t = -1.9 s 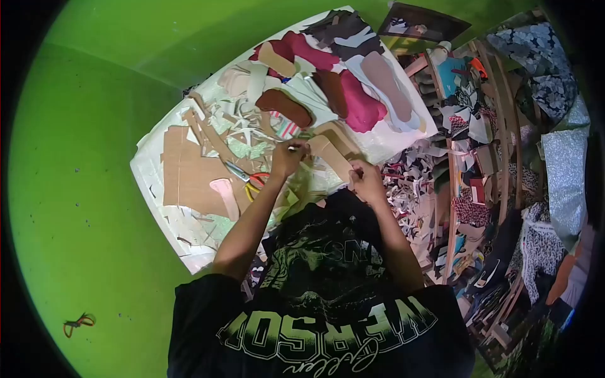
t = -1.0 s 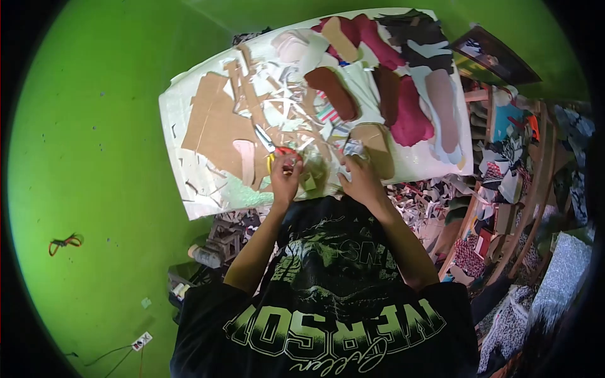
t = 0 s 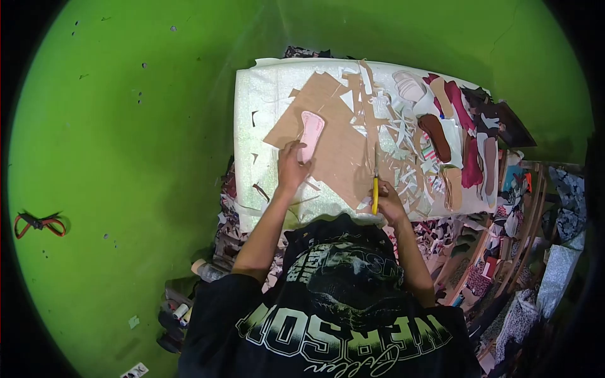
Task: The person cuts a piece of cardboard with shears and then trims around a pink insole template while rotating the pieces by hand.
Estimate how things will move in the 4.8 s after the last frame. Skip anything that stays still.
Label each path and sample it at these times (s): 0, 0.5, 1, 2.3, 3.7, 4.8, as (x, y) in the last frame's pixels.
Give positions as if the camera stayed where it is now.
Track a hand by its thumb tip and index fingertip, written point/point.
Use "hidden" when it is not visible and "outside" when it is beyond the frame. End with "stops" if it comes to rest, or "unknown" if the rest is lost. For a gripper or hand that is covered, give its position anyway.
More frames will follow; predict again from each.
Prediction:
red and yellow handled shears: (375, 181) (359, 176) (395, 172) (311, 186) (325, 208) (323, 201)
pink insole template: (310, 135) (308, 132) (299, 150) (298, 163) (300, 153) (299, 161)
large brown cardboard sheet: (326, 137) (332, 135) (336, 160) (339, 157) stops
left hand: (314, 162)/(304, 145) (311, 153)/(294, 128) (304, 158)/(300, 162) (285, 183)/(287, 184) (306, 172)/(309, 170) (306, 178)/(310, 178)
right hand: (371, 197)/(375, 183) (353, 193)/(368, 169) (395, 187)/(400, 164) (300, 189)/(313, 180) (327, 195)/(320, 217) (319, 189)/(317, 202)

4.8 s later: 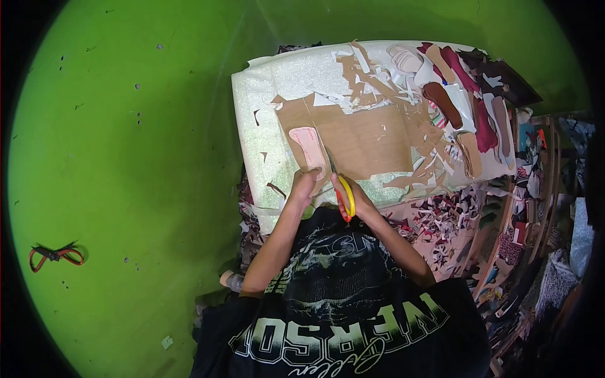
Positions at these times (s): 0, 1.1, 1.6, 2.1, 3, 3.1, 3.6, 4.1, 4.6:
red and yellow handled shears: (340, 187) (338, 172) (339, 169) (339, 167) (338, 167) (337, 163) (334, 160) (335, 150) (332, 138)
large brown cardboard sheet: (354, 140) (354, 136) (355, 134) (354, 134) (354, 133) (354, 133) (355, 133) (359, 132) (364, 130)
right hand: (333, 174)/(335, 189) (330, 160)/(333, 175) (330, 157)/(330, 170) (330, 158)/(334, 170) (329, 158)/(332, 164) (329, 157)/(333, 160) (324, 150)/(328, 153) (324, 139)/(328, 151) (327, 123)/(330, 150)

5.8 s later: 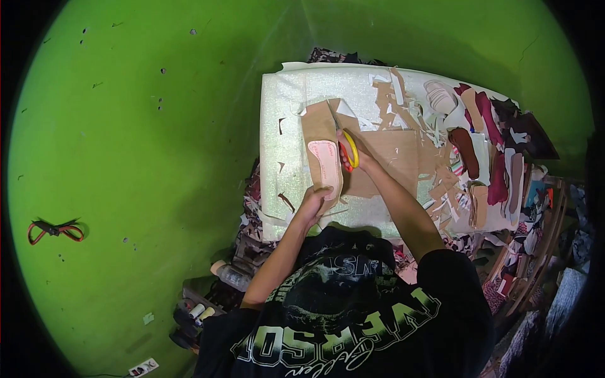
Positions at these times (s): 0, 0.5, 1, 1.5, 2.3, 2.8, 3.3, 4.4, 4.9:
red and yellow handled shears: (345, 140) (345, 132) (359, 168) (363, 203) (366, 224) (362, 233) (371, 256) (376, 260) (377, 262)
pink insole template: (327, 167) (334, 173) (320, 169) (324, 207) (333, 224) (334, 232) (324, 245) (319, 258) (314, 261)
brown cardboard insole blank: (320, 130) (325, 136) (311, 154) (329, 184) (325, 184) (329, 190) (334, 198) (340, 239) (326, 270)
left hand: (332, 189)/(336, 185) (341, 196)/(344, 191) (331, 195)/(330, 184) (317, 188)/(323, 178) (331, 200)/(329, 184) (334, 208)/(332, 189) (331, 222)/(329, 193) (340, 242)/(320, 170) (336, 255)/(333, 178)
right hand: (337, 128)/(342, 150) (339, 117)/(331, 128) (340, 176)/(348, 165) (338, 222)/(349, 196) (344, 241)/(351, 211) (339, 253)/(348, 222) (355, 288)/(374, 248) (359, 289)/(380, 255) (363, 294)/(382, 259)

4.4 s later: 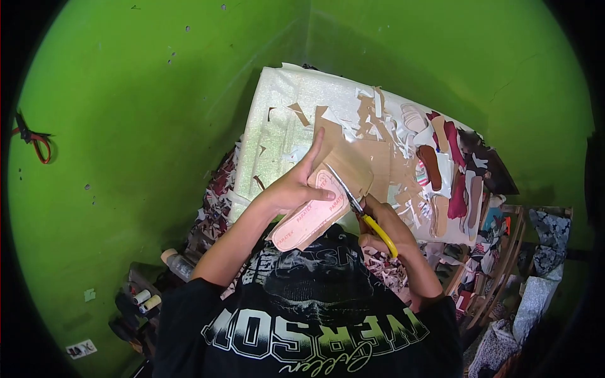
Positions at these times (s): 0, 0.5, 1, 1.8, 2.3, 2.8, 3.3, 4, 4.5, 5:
red and yellow handled shears: (364, 216) (365, 217) (364, 216) (364, 197) (375, 192) (399, 174) (340, 209) (347, 213) (352, 223) (351, 228)
pink insole template: (308, 214) (302, 216) (300, 220) (329, 184) (323, 173) (325, 177) (291, 161) (293, 157) (305, 151) (315, 155)
brown cardboard insole blank: (331, 194) (314, 227) (311, 231) (314, 194) (321, 191) (343, 180) (295, 142) (296, 131) (322, 135) (334, 147)
left hand: (331, 197)/(322, 129) (327, 209)/(330, 140) (326, 217)/(339, 148) (329, 180)/(331, 174) (312, 166)/(308, 155) (329, 202)/(329, 174) (316, 169)/(296, 149) (317, 166)/(301, 149) (322, 174)/(311, 147) (324, 178)/(318, 149)
right hand: (349, 243)/(366, 216) (356, 245)/(366, 221) (354, 246)/(363, 222) (335, 206)/(349, 188) (349, 197)/(364, 182) (380, 172)/(393, 155) (336, 226)/(338, 210) (328, 235)/(350, 214) (334, 253)/(355, 221) (334, 257)/(352, 228)

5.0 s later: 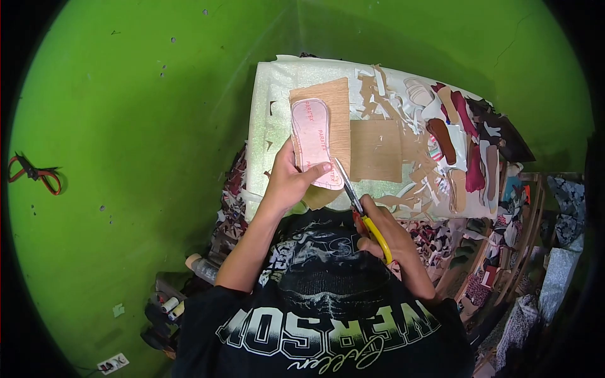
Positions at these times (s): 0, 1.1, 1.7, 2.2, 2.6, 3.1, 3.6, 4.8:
red and yellow handled shears: (362, 215) (361, 207) (357, 208) (360, 209) (361, 195) (365, 194) (364, 196) (378, 187)
pink insole template: (315, 144) (333, 158) (333, 162) (334, 165) (341, 171) (338, 173) (341, 174) (329, 175)
brown cardboard insole blank: (334, 132) (350, 150) (351, 156) (352, 159) (350, 168) (348, 174) (349, 175) (336, 169)
left hand: (328, 166)/(318, 137) (345, 183)/(339, 147) (348, 185)/(343, 159) (349, 188)/(348, 172) (352, 198)/(356, 175) (349, 201)/(347, 165) (351, 203)/(343, 163) (346, 196)/(334, 164)
right hand: (346, 246)/(364, 214) (340, 228)/(360, 192) (332, 221)/(345, 183) (333, 212)/(346, 178) (349, 206)/(347, 186) (364, 202)/(355, 174) (358, 202)/(352, 182) (354, 198)/(363, 178)

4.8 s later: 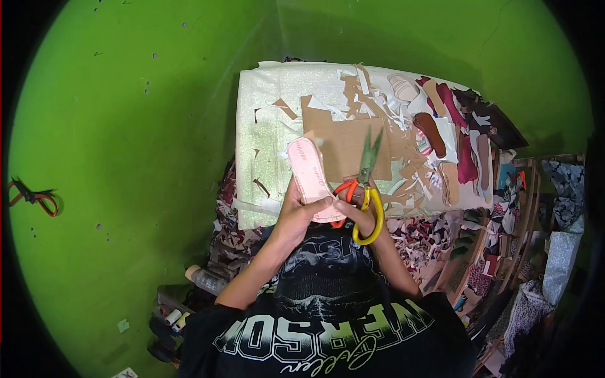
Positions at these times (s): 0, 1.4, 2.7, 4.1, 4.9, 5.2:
red and yellow handled shears: (363, 188) (344, 221) (332, 210) (320, 224) (316, 230) (313, 228)
pink insole template: (312, 180) (310, 190) (302, 189) (279, 212) (249, 216) (240, 216)
brown cardboard insole blank: (319, 173) (320, 182) (311, 187) (285, 214) (254, 220) (245, 221)
left hand: (330, 199)/(316, 168) (306, 163)/(308, 155) (305, 165)/(305, 153) (296, 192)/(306, 171) (267, 203)/(285, 183) (259, 206)/(280, 186)
right hand: (339, 201)/(348, 180) (331, 245)/(335, 205) (316, 240)/(333, 203) (301, 256)/(331, 225) (298, 257)/(323, 229) (305, 261)/(316, 230)

